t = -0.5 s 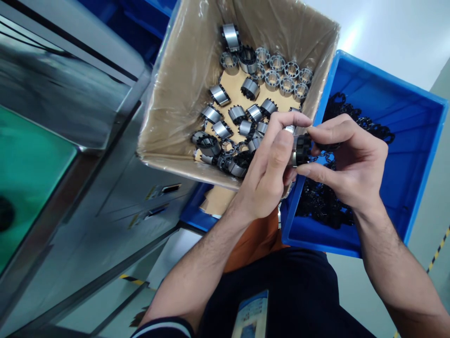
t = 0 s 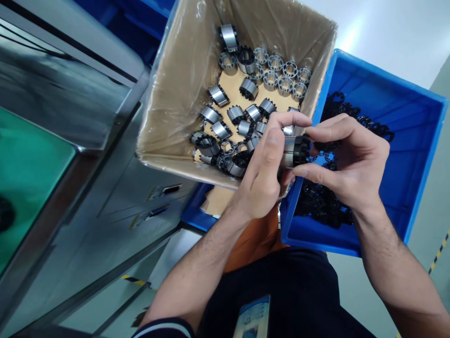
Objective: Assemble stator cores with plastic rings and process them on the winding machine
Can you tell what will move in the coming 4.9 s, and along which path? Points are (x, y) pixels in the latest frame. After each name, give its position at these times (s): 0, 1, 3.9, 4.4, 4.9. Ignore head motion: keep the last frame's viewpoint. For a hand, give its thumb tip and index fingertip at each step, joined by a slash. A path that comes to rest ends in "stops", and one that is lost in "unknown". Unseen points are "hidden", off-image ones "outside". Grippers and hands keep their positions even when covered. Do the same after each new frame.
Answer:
silver stator core: (290, 151) (266, 150) hidden hidden hidden
black plastic ring: (302, 150) (255, 152) hidden hidden hidden
left hand: (278, 124)/(309, 127) (284, 153)/(280, 137) unknown
right hand: (284, 176)/(302, 140) (324, 137)/(321, 121) unknown

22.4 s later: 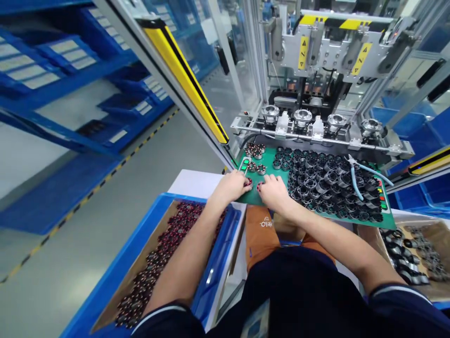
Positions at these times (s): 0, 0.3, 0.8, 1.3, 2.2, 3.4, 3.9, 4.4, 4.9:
blue-handled cutting pliers: (357, 171) (357, 171) (360, 170) (280, 226) (206, 227) stops
red-wound stator: (262, 187) (260, 177) stops
unwound stator with black rings: hidden hidden hidden hidden hidden (259, 190) (260, 196) (261, 201) (340, 109)
unwound stator with black rings: hidden hidden hidden hidden hidden (407, 221) (405, 220) (391, 222) (387, 116)
left hand: (253, 186)/(247, 187) (262, 186)/(253, 172) (263, 180)/(251, 171) (276, 237)/(280, 247) (235, 195)/(235, 192) (264, 195)/(260, 182) unknown
right hand: (258, 195)/(262, 191) (298, 179)/(296, 174) (367, 172)/(367, 171) (285, 235)/(280, 232) (351, 208)/(348, 203) (399, 218)/(409, 214) (398, 220)/(406, 214) (386, 220)/(394, 216) (380, 119)/(389, 119)

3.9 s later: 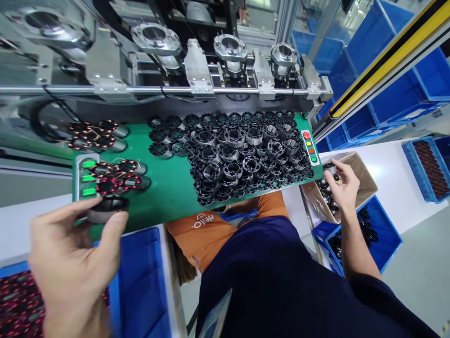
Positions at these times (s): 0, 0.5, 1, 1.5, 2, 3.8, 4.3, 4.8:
unwound stator with black rings: (152, 209) (160, 214) (219, 11) (227, 36) (227, 37) (232, 47) stops
unwound stator with black rings: (330, 170) (322, 172) (303, 35) (286, 45) (284, 42) (280, 55) stops
right hand: (325, 172)/(331, 164) (317, 173)/(323, 167) (293, 43)/(305, 43) (286, 60)/(281, 41) (267, 47)/(276, 40) (280, 74)/(273, 51) (282, 72)/(274, 52) (282, 75)/(276, 52)

